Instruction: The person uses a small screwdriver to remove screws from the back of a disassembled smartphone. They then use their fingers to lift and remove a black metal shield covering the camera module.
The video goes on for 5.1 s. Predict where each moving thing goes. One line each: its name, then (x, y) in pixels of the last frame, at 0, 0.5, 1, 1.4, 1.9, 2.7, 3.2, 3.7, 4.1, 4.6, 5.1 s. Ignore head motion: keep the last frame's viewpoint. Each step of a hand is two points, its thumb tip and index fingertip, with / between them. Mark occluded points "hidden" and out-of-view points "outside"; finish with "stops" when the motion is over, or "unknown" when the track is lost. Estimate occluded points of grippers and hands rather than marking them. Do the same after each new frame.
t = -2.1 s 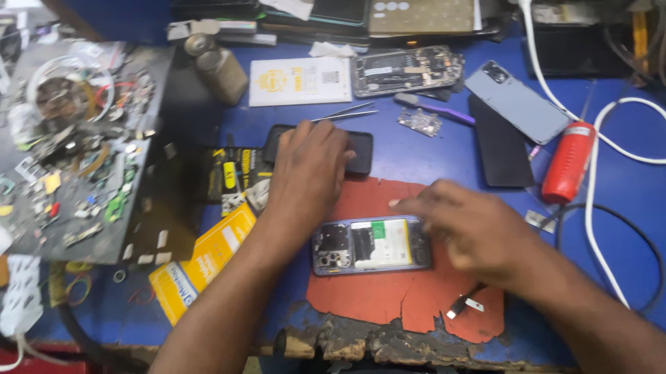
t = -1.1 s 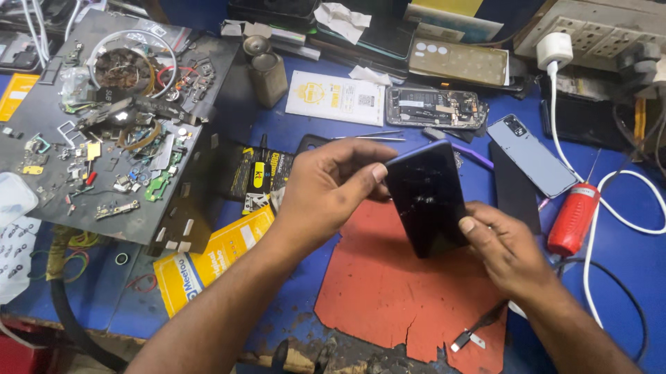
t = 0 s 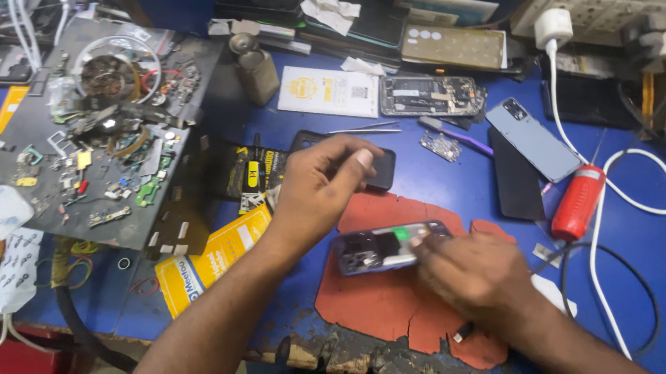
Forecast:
opened smartphone with exposed battery: (391, 247) (405, 253) (414, 258) (413, 259) (412, 258) (412, 258) (410, 260) stops
small teal-tipped screwdriver: hidden (531, 219) (476, 257) (478, 257) (468, 272) hidden hidden (438, 252) stops
left hand: (368, 156)/(379, 155) (423, 297)/(417, 228) (417, 298)/(421, 235) (415, 298)/(418, 232) (414, 295)/(421, 232) (413, 295)/(414, 235) (414, 296)/(419, 236) (411, 287)/(421, 247) (409, 281)/(420, 245) (405, 279)/(419, 241) (405, 278)/(422, 249)
right hand: (426, 259)/(420, 246) (566, 191)/(528, 202) (479, 243)/(472, 255) (466, 247)/(467, 254) (440, 287)/(442, 260) (451, 259)/(443, 243) (453, 265)/(426, 246) (466, 267)/(424, 237) (468, 266)/(422, 242) (449, 263)/(419, 245) (458, 262)/(427, 232)

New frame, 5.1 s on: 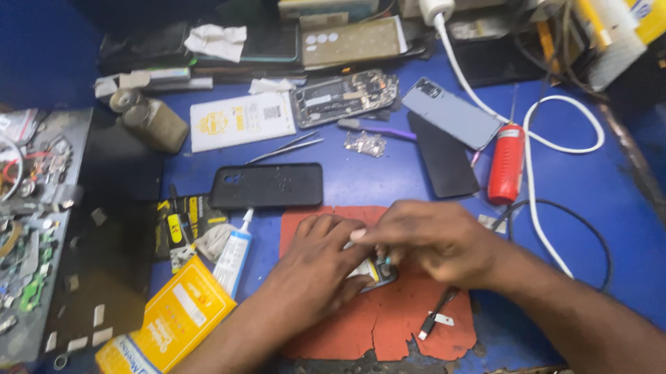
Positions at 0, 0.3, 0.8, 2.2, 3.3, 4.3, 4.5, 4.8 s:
opened smartphone with exposed battery: (365, 270) (365, 266) (367, 267) (320, 268) (321, 268) (336, 274) stops
small teal-tipped screwdriver: (386, 257) (394, 242) (393, 244) (414, 217) (417, 212) (384, 235) hidden hidden
left hand: (364, 286)/(373, 252) (366, 283)/(373, 251) (368, 281)/(374, 249) (386, 260)/(382, 247) (386, 258)/(381, 249) (287, 185)/(294, 171) stops
right hand: (408, 256)/(363, 239) (401, 238)/(369, 215) (408, 237)/(370, 219) (410, 220)/(397, 189) (411, 217)/(404, 182) (397, 232)/(368, 220) (404, 250)/(363, 251) (401, 243)/(365, 241)

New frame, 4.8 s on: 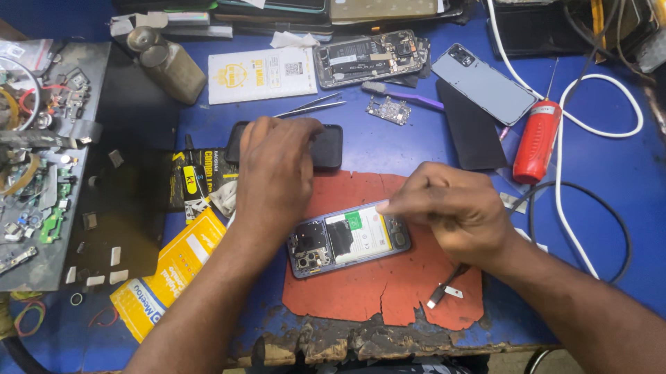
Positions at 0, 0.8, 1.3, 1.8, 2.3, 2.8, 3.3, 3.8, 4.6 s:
opened smartphone with exposed battery: (349, 239) (365, 239) (374, 242) (370, 239) (360, 239) (348, 237) (350, 239) (350, 239) (367, 237)
small teal-tipped screwdriver: hidden hidden (397, 212) (394, 209) (420, 190) (431, 184) (409, 203) (403, 210) (397, 241)
left hand: (306, 144)/(318, 130) (389, 222)/(391, 192) (387, 226)/(387, 196) (381, 220)/(386, 192) (387, 216)/(388, 202) (391, 209)/(390, 204) (320, 158)/(317, 152) (297, 153)/(306, 135) (360, 224)/(367, 213)
right hand: (417, 215)/(382, 208) (425, 212)/(381, 199) (422, 213)/(382, 194) (425, 207)/(382, 188) (428, 185)/(412, 160) (433, 181)/(427, 158) (417, 201)/(400, 177) (419, 208)/(390, 189) (422, 231)/(387, 223)

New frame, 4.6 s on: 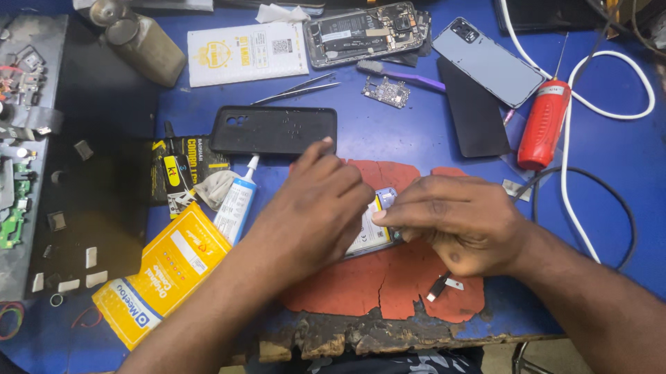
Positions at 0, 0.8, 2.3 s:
opened smartphone with exposed battery: (364, 229) (374, 215) (375, 210)
left hand: (357, 214)/(363, 203) (364, 251)/(367, 233) (356, 247)/(363, 231)
right hand: (422, 221)/(385, 215) (422, 254)/(383, 266) (413, 240)/(376, 244)

